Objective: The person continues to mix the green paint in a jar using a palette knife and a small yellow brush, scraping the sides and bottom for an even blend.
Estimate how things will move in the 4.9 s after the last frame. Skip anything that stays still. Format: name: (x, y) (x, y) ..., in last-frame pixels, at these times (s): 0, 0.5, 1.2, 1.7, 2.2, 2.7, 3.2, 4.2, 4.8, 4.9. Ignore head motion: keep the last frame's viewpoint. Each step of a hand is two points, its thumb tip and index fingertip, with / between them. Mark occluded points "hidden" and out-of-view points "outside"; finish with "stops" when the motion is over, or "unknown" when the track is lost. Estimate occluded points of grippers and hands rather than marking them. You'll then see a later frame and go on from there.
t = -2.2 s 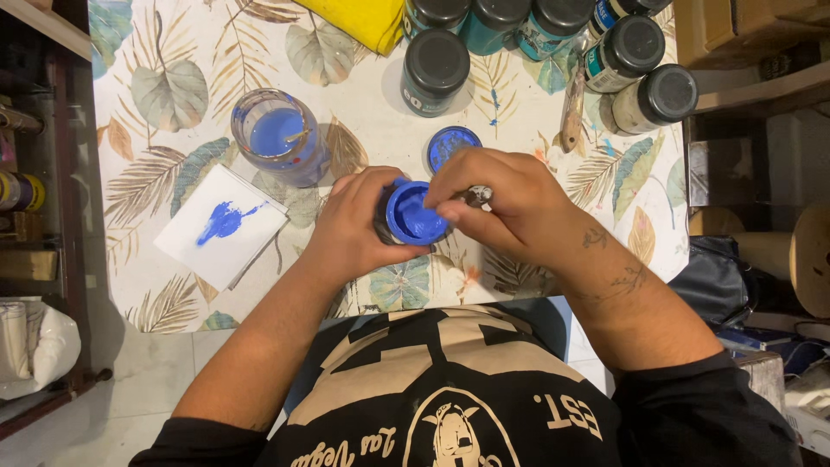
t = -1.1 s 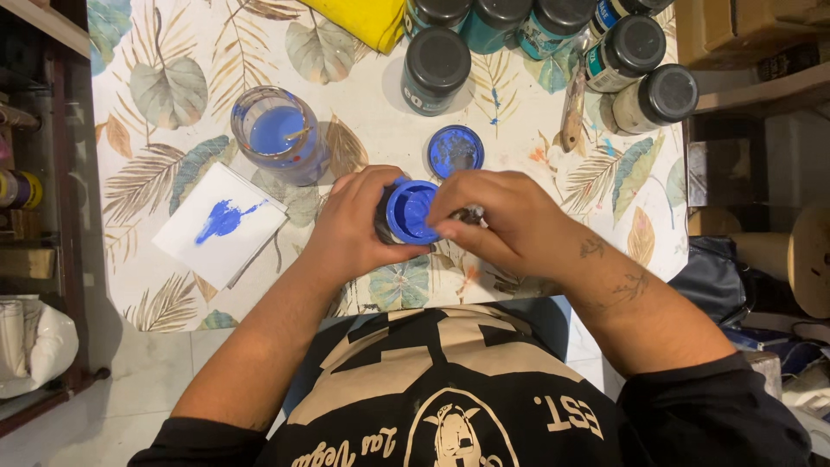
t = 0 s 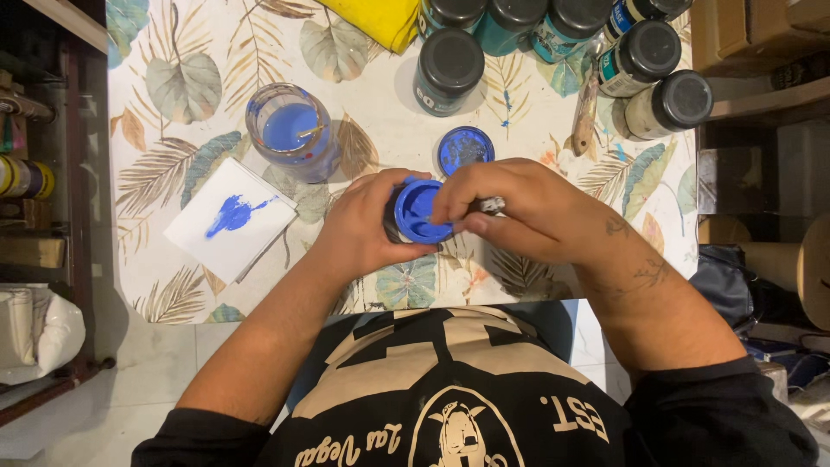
open jar of blue paint: (420, 213) (415, 206) (417, 193) (422, 192) (422, 194) (419, 194) (415, 193) (421, 201) (434, 212) (438, 216)
dark-handled palette knife: (463, 210) (471, 200) (480, 220) (492, 207) (485, 212) (479, 228) (476, 204) (477, 229) (486, 229) (486, 253)
left hand: (435, 255)/(416, 183) (438, 234)/(405, 175) (428, 209)/(408, 167) (428, 209)/(421, 165) (427, 209)/(418, 169) (423, 205)/(413, 169) (424, 206)/(405, 161) (433, 222)/(411, 172) (446, 240)/(423, 185) (448, 247)/(432, 187)
right hand: (465, 211)/(452, 215) (467, 178)/(473, 189) (497, 233)/(496, 223) (512, 232)/(496, 211) (496, 211)/(485, 215) (487, 233)/(482, 233) (495, 226)/(484, 211) (487, 233)/(478, 232) (509, 243)/(508, 237) (498, 262)/(500, 253)

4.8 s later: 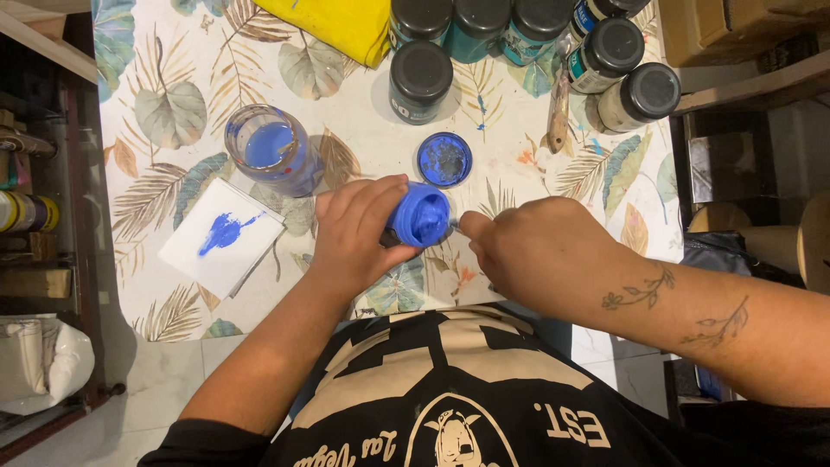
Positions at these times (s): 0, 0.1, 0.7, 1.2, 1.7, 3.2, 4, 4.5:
dark-handled palette knife: (467, 228) (469, 252) (473, 213) (471, 237) (472, 230) (453, 239) (459, 217) (446, 230)
left hand: (430, 243)/(403, 190) (431, 249)/(411, 192) (430, 244)/(403, 184) (429, 241)/(399, 184) (429, 241)/(404, 185) (431, 257)/(409, 194) (428, 258)/(408, 193) (422, 263)/(403, 194)
right hand: (490, 241)/(488, 235) (481, 260)/(483, 251) (498, 228)/(478, 214) (485, 238)/(470, 246) (495, 238)/(488, 231) (433, 239)/(453, 242) (452, 219)/(458, 218) (463, 248)/(440, 251)

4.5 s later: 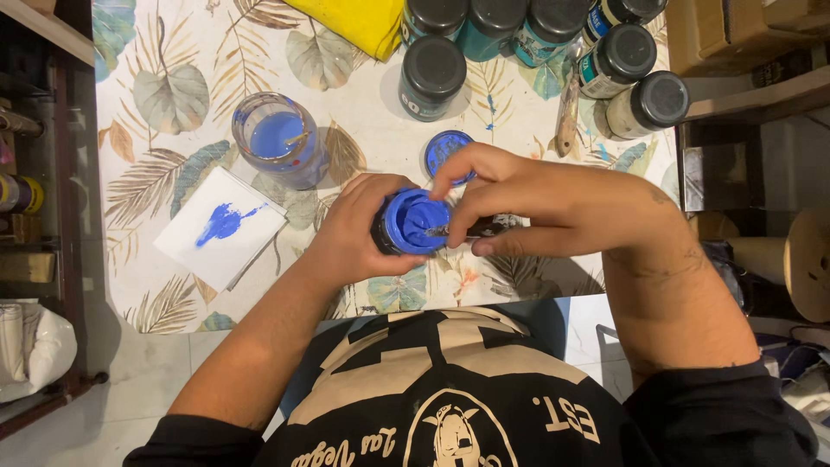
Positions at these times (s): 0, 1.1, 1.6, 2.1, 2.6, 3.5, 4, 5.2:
open jar of blue paint: (412, 222) (400, 212) (392, 204) (399, 208) (400, 207) (409, 222) (395, 211) (406, 219)
dark-handled palette knife: (462, 231) (464, 222) (468, 213) (473, 220) (460, 231) (470, 227) (476, 220) (457, 244)
left hand: (428, 262)/(412, 191) (420, 232)/(383, 186) (411, 221)/(377, 186) (410, 220)/(381, 188) (417, 223)/(382, 182) (426, 242)/(398, 192) (418, 236)/(378, 181) (427, 248)/(394, 188)
right hand: (478, 250)/(455, 252) (458, 234)/(455, 216) (492, 189)/(490, 208) (474, 214)/(476, 223) (452, 249)/(449, 243) (457, 230)/(465, 229) (470, 229)/(476, 219) (443, 242)/(454, 255)

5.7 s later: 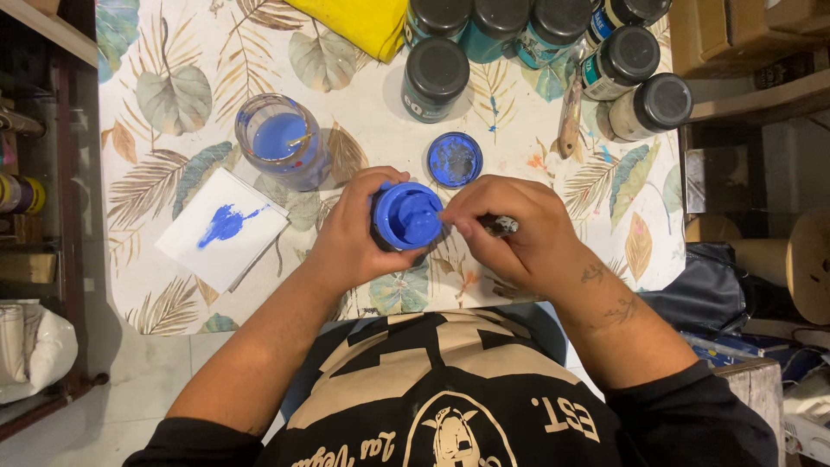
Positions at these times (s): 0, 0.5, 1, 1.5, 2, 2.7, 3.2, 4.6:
open jar of blue paint: (406, 217) (408, 219) (403, 217) (403, 216) (403, 217) (402, 213) (387, 201) (404, 213)
dark-handled palette knife: (468, 222) (463, 232) (475, 223) (473, 220) (459, 231) (465, 222) (466, 202) (472, 237)
left hand: (428, 246)/(394, 188) (433, 246)/(397, 189) (429, 244)/(391, 187) (428, 241)/(390, 187) (429, 241)/(391, 188) (427, 235)/(389, 184) (404, 214)/(367, 179) (412, 223)/(389, 187)
right hand: (455, 218)/(461, 231) (447, 230)/(455, 243) (471, 230)/(467, 227) (473, 222)/(465, 221) (453, 229)/(449, 236) (444, 228)/(450, 232) (480, 166)/(488, 190) (469, 234)/(476, 256)

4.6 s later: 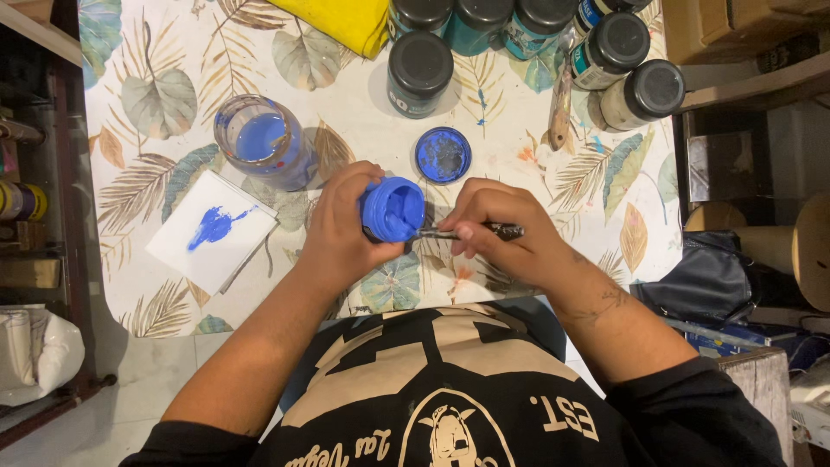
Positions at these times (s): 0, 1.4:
right hand: (454, 230)/(463, 252) (445, 231)/(451, 228)

